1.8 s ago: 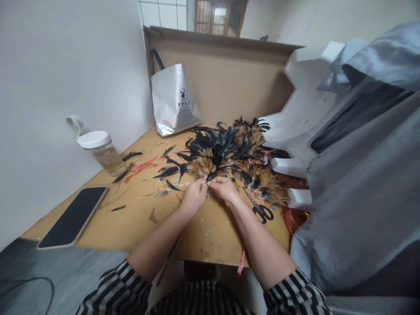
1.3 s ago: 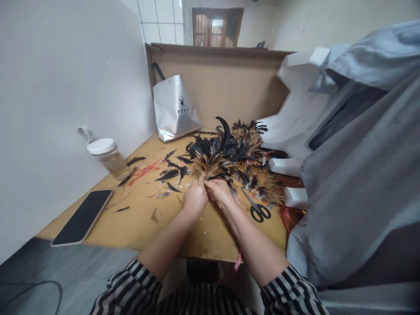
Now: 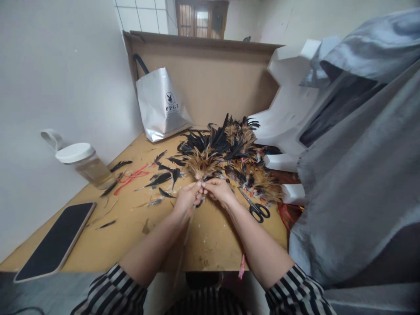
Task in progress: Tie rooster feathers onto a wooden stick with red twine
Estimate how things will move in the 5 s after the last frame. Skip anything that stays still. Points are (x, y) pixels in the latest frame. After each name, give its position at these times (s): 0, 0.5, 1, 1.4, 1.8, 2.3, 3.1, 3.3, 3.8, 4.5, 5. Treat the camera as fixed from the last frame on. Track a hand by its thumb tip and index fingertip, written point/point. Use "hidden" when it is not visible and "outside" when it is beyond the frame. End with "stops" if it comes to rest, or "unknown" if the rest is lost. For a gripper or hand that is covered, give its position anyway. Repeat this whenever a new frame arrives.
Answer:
wooden stick with tied feathers: (200, 175) (194, 174) (194, 173) (193, 173) (192, 173) (188, 174) (187, 172) (188, 172) (192, 175) stops
long red twine: (243, 262) (240, 255) (239, 255) (238, 257) (225, 205) (223, 207) (222, 208) (240, 265) (240, 255) (220, 222) (220, 222)
brown and black feather tuft: hidden hidden hidden hidden (225, 188) (225, 188) (225, 188) (225, 188) (225, 188) (226, 190) (215, 173)
left hand: (203, 180)/(201, 189) (199, 181)/(197, 185) (197, 180)/(197, 183) (197, 179)/(196, 185) (197, 182)/(196, 182) (194, 182)/(194, 182) (192, 179)/(196, 181) (192, 179)/(194, 182) (196, 183)/(196, 189) stops
right hand: (202, 183)/(205, 190) (200, 184)/(202, 187) (200, 185)/(197, 184) (198, 185)/(195, 184) (192, 191)/(189, 187) (193, 192)/(189, 186) (188, 194)/(186, 185) (192, 190)/(189, 188) (200, 187)/(200, 190) (235, 197)/(237, 198) (215, 179)/(217, 184)

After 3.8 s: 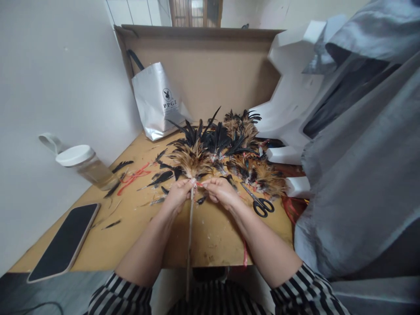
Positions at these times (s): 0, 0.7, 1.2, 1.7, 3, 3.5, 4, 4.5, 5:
wooden stick with tied feathers: (193, 172) (191, 172) (191, 174) (195, 176) (197, 172) (200, 172) (203, 172) (202, 172) (199, 171)
long red twine: (245, 250) (224, 218) (224, 218) (228, 216) (225, 229) (226, 224) (224, 222) stops
brown and black feather tuft: (229, 181) (229, 186) (217, 170) (202, 174) hidden hidden hidden hidden hidden
left hand: (198, 180)/(198, 187) (197, 179)/(196, 186) (197, 178)/(197, 185) (199, 180)/(200, 186) (200, 180)/(199, 189) (201, 185)/(203, 178) (205, 188)/(196, 172) (200, 179)/(207, 190) (200, 178)/(202, 188)
right hand: (202, 184)/(202, 187) (238, 192)/(240, 193) (217, 175)/(219, 180) (197, 185)/(200, 187) (199, 184)/(201, 187) (199, 180)/(202, 187) unknown

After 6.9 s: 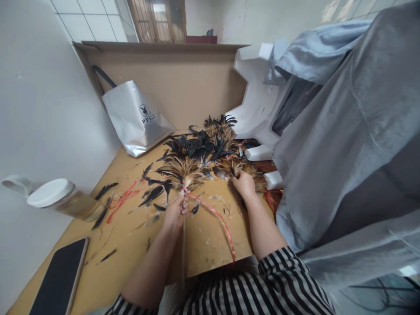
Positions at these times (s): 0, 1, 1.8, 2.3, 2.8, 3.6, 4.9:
long red twine: (219, 219) (219, 219) (219, 219) (216, 231) (215, 233) (217, 233) hidden
golden brown feather tuft: (235, 170) (207, 174) (193, 178) (192, 178) hidden hidden hidden
right hand: (235, 178)/(236, 178) (208, 181)/(209, 184) (187, 191)/(188, 191) (186, 190)/(188, 195) (186, 193)/(192, 196) (191, 192)/(196, 195) unknown

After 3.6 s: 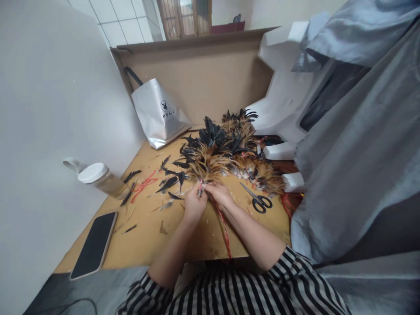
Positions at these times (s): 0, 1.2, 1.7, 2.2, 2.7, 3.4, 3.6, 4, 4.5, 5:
wooden stick with tied feathers: (204, 176) (198, 177) (201, 175) (207, 175) (204, 173) (201, 177) (191, 174) stops
long red twine: (223, 227) hidden (228, 223) (232, 223) (224, 216) (215, 209) (228, 208) (222, 220) stops
left hand: (206, 190)/(205, 181) (200, 189)/(204, 195) (204, 188)/(209, 197) (214, 190)/(212, 191) (208, 183)/(208, 184) (202, 183)/(201, 188) (195, 181)/(193, 181) stops

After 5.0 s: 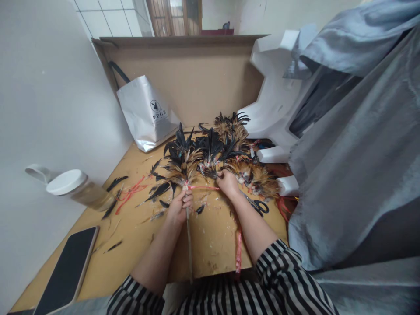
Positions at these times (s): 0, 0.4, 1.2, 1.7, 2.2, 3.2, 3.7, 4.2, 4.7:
long red twine: (238, 234) (238, 234) (238, 234) (238, 234) (238, 234) (238, 234) (224, 247) (204, 213) (208, 222)
brown and black feather tuft: (219, 167) (208, 164) (196, 173) (198, 176) (197, 176) (199, 177) hidden hidden hidden
left hand: (187, 189)/(187, 188) (188, 189)/(187, 188) (190, 186)/(190, 193) (191, 187)/(193, 189) (193, 188)/(195, 188) (194, 189)/(196, 192) stops
right hand: (218, 178)/(218, 177) (208, 174)/(213, 174) (188, 193)/(194, 193) (197, 182)/(204, 187) (197, 183)/(203, 184) (190, 187)/(196, 190) (192, 188)/(196, 194) (193, 189)/(198, 192) (191, 191)/(194, 196)

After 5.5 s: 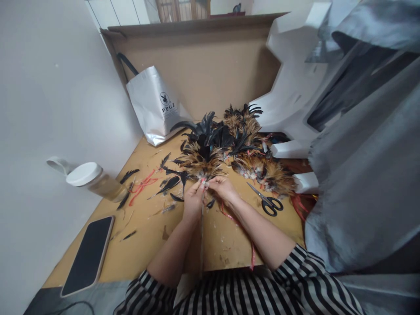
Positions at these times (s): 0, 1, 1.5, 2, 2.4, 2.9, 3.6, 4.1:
long red twine: (234, 220) (237, 224) (239, 224) (240, 223) (239, 224) (244, 223) (247, 225) hidden
left hand: (206, 183)/(207, 180) (210, 190)/(210, 183) (209, 186)/(209, 180) (212, 188)/(212, 186) (215, 189)/(213, 184) (209, 185)/(210, 185) stops

